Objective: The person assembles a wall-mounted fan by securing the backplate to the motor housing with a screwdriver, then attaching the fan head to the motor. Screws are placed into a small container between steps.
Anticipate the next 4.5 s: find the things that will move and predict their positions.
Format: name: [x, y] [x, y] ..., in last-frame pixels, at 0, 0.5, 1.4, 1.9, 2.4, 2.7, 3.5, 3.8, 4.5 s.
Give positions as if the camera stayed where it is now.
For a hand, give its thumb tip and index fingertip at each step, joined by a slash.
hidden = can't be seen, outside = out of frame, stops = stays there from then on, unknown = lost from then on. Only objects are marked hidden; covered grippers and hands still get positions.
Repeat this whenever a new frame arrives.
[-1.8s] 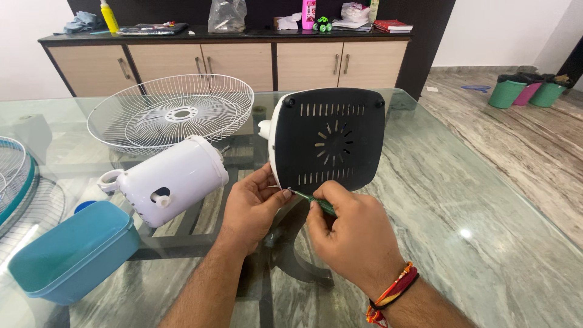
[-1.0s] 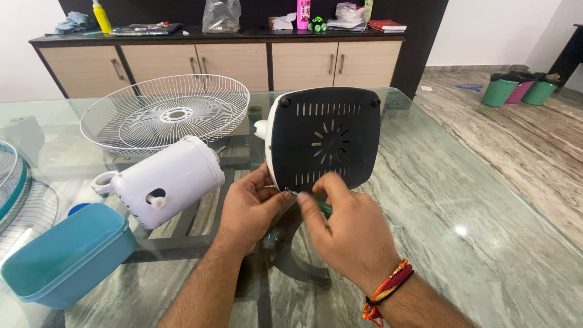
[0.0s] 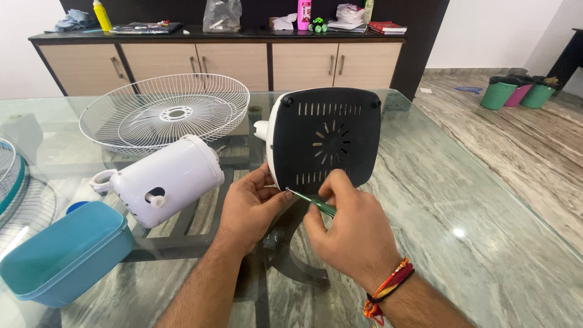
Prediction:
right hand: [311, 206]/[325, 208] [313, 204]/[318, 197] [308, 200]/[323, 218] [306, 199]/[318, 211] [313, 201]/[325, 219] [315, 209]/[323, 210] [308, 204]/[322, 216] [308, 208]/[318, 204] [306, 209]/[316, 207]

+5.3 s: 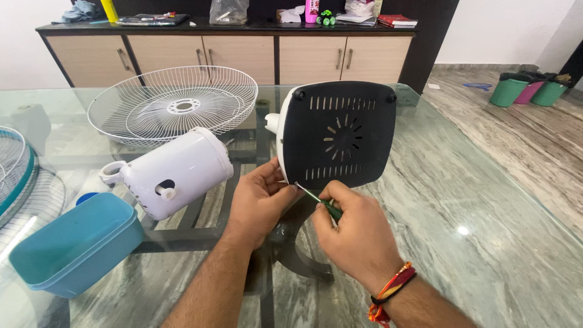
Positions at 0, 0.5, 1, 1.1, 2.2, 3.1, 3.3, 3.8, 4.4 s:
white fan base with black slotted backplate: [337, 135] [336, 137] [336, 140] [336, 141] [323, 136] [323, 147] stops
green-handled screwdriver: [324, 204] [310, 200] [308, 203] [310, 204] [325, 198] [328, 220] [329, 223] [327, 227] hidden
teal plastic container: [77, 244] [77, 244] [77, 244] [77, 244] [77, 244] [77, 244] [99, 245] [128, 256] [253, 226]
small metal screw: [296, 183] [297, 187] [295, 189] [295, 189] hidden [267, 191] [267, 191] [267, 191] hidden
left hand: [297, 185]/[297, 158] [287, 167]/[294, 168] [284, 169]/[291, 170] [285, 169]/[291, 171] [278, 182]/[264, 148] [212, 195]/[206, 183] [109, 220]/[56, 189] [141, 297]/[71, 234] [259, 273]/[233, 196]
right hand: [318, 207]/[324, 213] [310, 206]/[317, 220] [313, 204]/[314, 210] [309, 207]/[310, 214] [323, 204]/[318, 198] [313, 213]/[309, 207] [314, 218]/[308, 210] [314, 225]/[310, 217] [303, 230]/[296, 217]

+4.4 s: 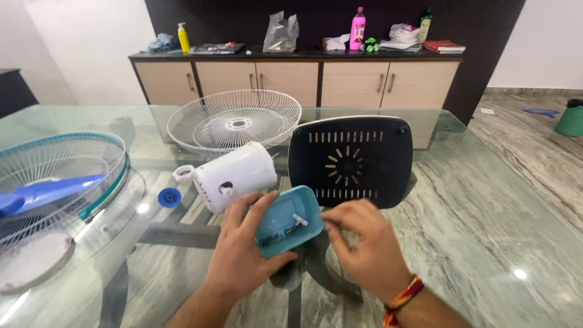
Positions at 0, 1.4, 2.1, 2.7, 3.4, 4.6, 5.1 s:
teal plastic container: [286, 221] [298, 217] [296, 222] [301, 224] [300, 222] [261, 207] [216, 227]
left hand: [288, 260]/[273, 194] [286, 250]/[276, 198] [295, 264]/[266, 184] [290, 259]/[278, 196] [289, 259]/[277, 204] [265, 240]/[227, 187] [218, 251]/[183, 201]
right hand: [327, 227]/[322, 216] [284, 240]/[282, 239] [291, 231]/[284, 230] [284, 239]/[278, 240] [283, 224]/[268, 210] [406, 203]/[403, 194] [390, 207]/[387, 202]

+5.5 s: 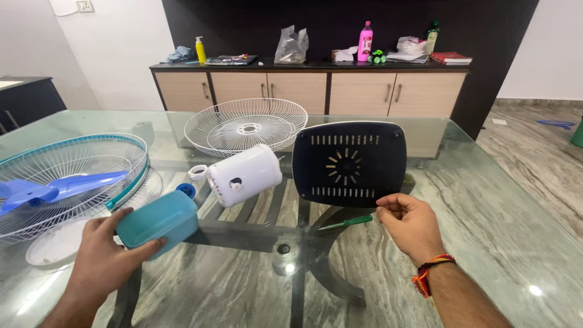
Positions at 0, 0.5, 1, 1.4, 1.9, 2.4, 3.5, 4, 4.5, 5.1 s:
white fan base with black slotted backplate: [349, 165] [349, 165] [348, 155] [345, 156] [341, 151] [337, 148] [357, 149] [361, 150] [362, 149] [356, 146]
green-handled screwdriver: [347, 222] [347, 222] [347, 222] [347, 222] [347, 222] [347, 222] [347, 222] [347, 222] [347, 222] [358, 208]
teal plastic container: [158, 224] [171, 209] stops
small metal screw: [303, 195] [303, 195] [299, 186] [296, 179] [290, 156] [293, 128] [331, 111] [336, 112] [336, 113] [332, 105]
small metal screw: hidden hidden hidden hidden hidden hidden [343, 203] [347, 202] [346, 202] [335, 194]
left hand: [159, 242]/[127, 211] [229, 203]/[228, 188] [323, 188]/[294, 167] [318, 182]/[302, 168] [334, 186]/[314, 167] [317, 172]/[308, 158] [335, 186]/[341, 179] [341, 190]/[348, 186] [343, 190]/[348, 185] [332, 184]/[334, 176]
right hand: [379, 211]/[377, 206] [390, 207]/[390, 194] [391, 202]/[396, 184] [389, 209]/[380, 196] [383, 211]/[370, 206] [381, 211]/[376, 208] [348, 208]/[356, 186] [352, 204]/[359, 186] [350, 204]/[350, 201] [364, 217]/[366, 216]

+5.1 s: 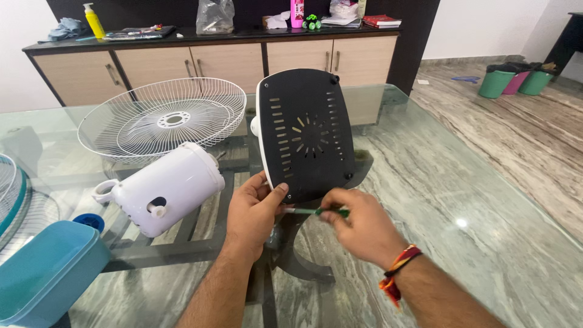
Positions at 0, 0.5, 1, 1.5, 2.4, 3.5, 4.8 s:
green-handled screwdriver: [319, 211] [339, 190] [327, 201] [323, 201] [327, 205] [320, 197] [321, 201]
left hand: [283, 186]/[284, 174] [287, 197]/[288, 175] [288, 198]/[289, 175] [288, 196]/[290, 175] [293, 198]/[291, 179] stops
right hand: [327, 218]/[328, 216] [329, 193]/[328, 185] [317, 203]/[315, 196] [314, 204]/[315, 198] [314, 200]/[320, 196] [314, 196]/[317, 196] [310, 198]/[311, 183]

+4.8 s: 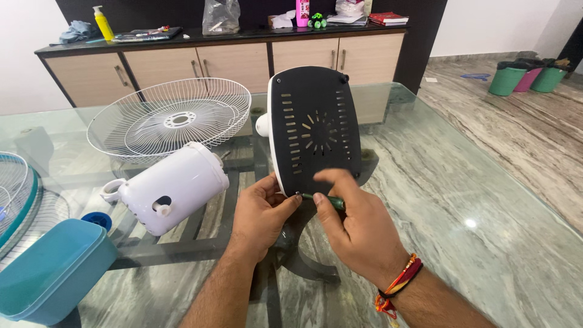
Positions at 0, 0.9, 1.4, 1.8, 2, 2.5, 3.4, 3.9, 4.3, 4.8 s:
right hand: [315, 197]/[316, 182] [319, 210]/[321, 204] [321, 207]/[322, 201] [320, 207]/[320, 201] [320, 205]/[320, 197] [313, 197]/[329, 213] [332, 201]/[325, 194] [330, 207]/[329, 203] [332, 204]/[327, 200] [333, 203]/[323, 192]

